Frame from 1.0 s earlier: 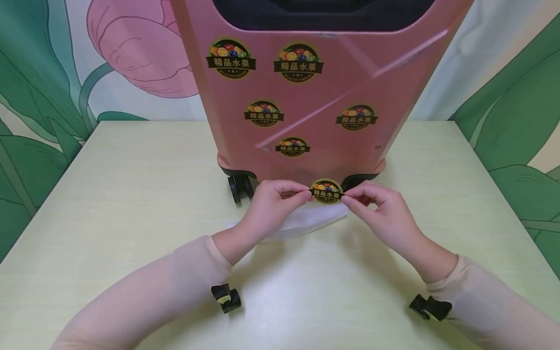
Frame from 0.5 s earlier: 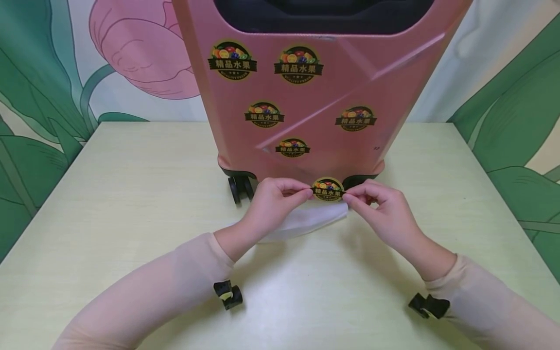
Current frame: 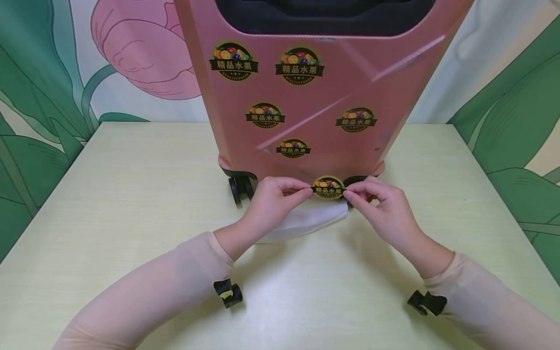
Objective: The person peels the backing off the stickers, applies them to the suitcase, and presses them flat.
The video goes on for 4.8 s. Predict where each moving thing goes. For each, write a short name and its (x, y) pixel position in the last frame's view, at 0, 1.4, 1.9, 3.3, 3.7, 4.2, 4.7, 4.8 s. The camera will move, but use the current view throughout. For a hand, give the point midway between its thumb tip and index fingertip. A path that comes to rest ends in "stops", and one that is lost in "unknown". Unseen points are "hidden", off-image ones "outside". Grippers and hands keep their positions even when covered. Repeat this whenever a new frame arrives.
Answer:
round black and gold fruit sticker: (328, 188) hidden (343, 161) stops

